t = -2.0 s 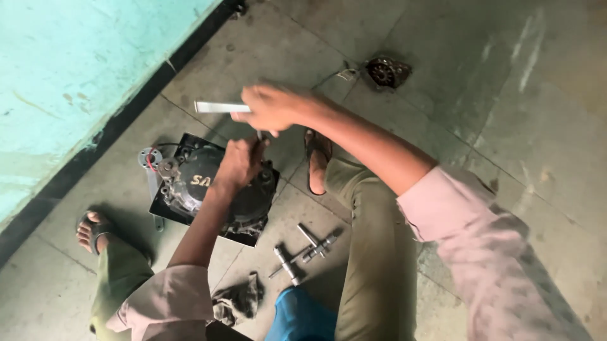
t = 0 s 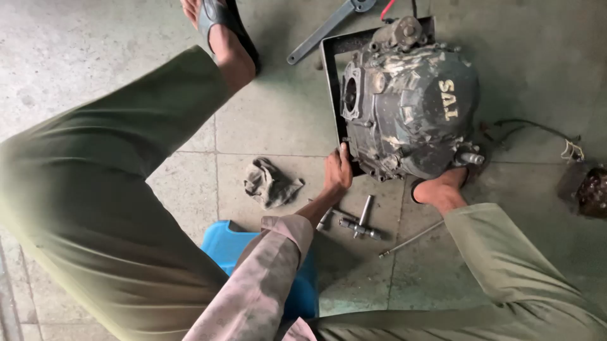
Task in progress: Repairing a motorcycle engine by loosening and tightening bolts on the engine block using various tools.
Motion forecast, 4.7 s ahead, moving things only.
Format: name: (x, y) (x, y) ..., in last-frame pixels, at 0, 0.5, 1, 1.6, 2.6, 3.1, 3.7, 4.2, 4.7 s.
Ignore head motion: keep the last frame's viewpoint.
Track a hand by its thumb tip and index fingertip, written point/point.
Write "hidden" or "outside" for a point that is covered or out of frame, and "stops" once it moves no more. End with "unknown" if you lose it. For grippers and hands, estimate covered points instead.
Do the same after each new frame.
large silver T-handle socket wrench: hidden hidden hidden outside (534, 255) (545, 247) (539, 268) (547, 254) (576, 261)
TVS motorcycle engine: (413, 106) (373, 118) (375, 131) stops
black metal tray: (379, 102) (361, 109) (372, 169) stops
left hand: (343, 147)/(345, 155) (297, 140)/(299, 135) (293, 104)/(285, 102) (426, 202)/(454, 171) (464, 219)/(462, 200) (466, 215)/(465, 193) (463, 217)/(467, 199) (463, 202)/(461, 189) (455, 199)/(457, 187)

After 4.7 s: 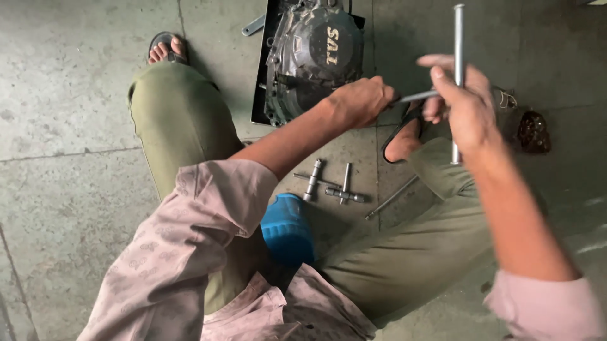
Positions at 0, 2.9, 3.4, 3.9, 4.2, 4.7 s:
large silver T-handle socket wrench: (441, 93) hidden hidden (391, 30) (360, 36) (378, 23)
TVS motorcycle engine: (315, 59) (284, 44) (222, 84) stops
black metal tray: (308, 64) (294, 81) (263, 62) stops
left hand: (380, 106)/(380, 98) (258, 106)/(225, 106) (228, 49)/(233, 50) (352, 68)/(355, 49) (349, 47)/(344, 39) (350, 46)/(347, 42)

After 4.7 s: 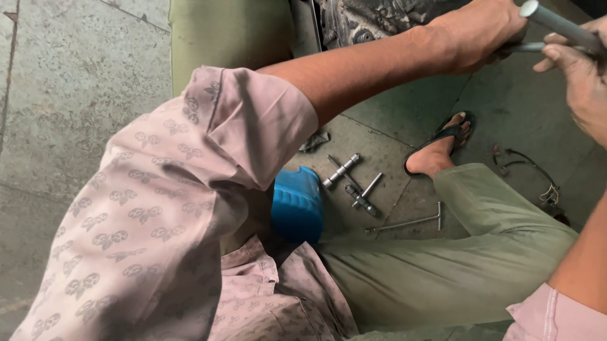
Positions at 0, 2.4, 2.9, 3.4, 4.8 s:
large silver T-handle socket wrench: (550, 38) hidden hidden (496, 66) (522, 100)

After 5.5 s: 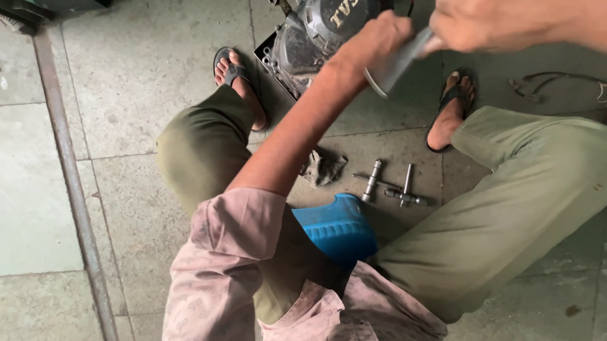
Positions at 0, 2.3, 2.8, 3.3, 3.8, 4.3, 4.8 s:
large silver T-handle socket wrench: (413, 52) (425, 22) (426, 14) (404, 24) (404, 29) outside outside
left hand: (399, 48)/(403, 37) (407, 40)/(394, 29) (409, 40)/(399, 27) (397, 45)/(390, 32) (404, 41)/(396, 30) (421, 12)/outside (411, 1)/outside
right hand: (426, 31)/(428, 23) (413, 6)/outside (443, 0)/outside (411, 30)/outside (409, 31)/(420, 7) outside outside

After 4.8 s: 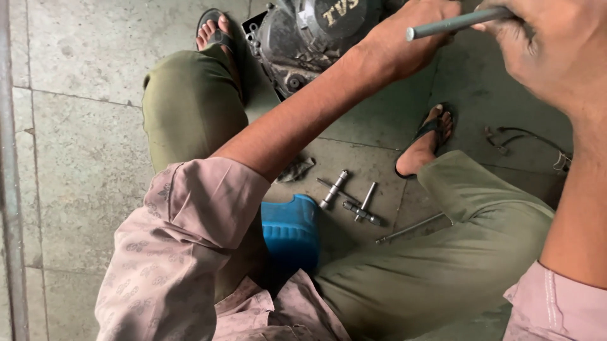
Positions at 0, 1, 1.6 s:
large silver T-handle socket wrench: (465, 22) (476, 44) (500, 19)
left hand: (442, 28)/(447, 22) (451, 41)/(448, 30) (467, 35)/(464, 27)
right hand: (485, 19)/(491, 17) (491, 29)/(486, 26) (523, 23)/(509, 5)

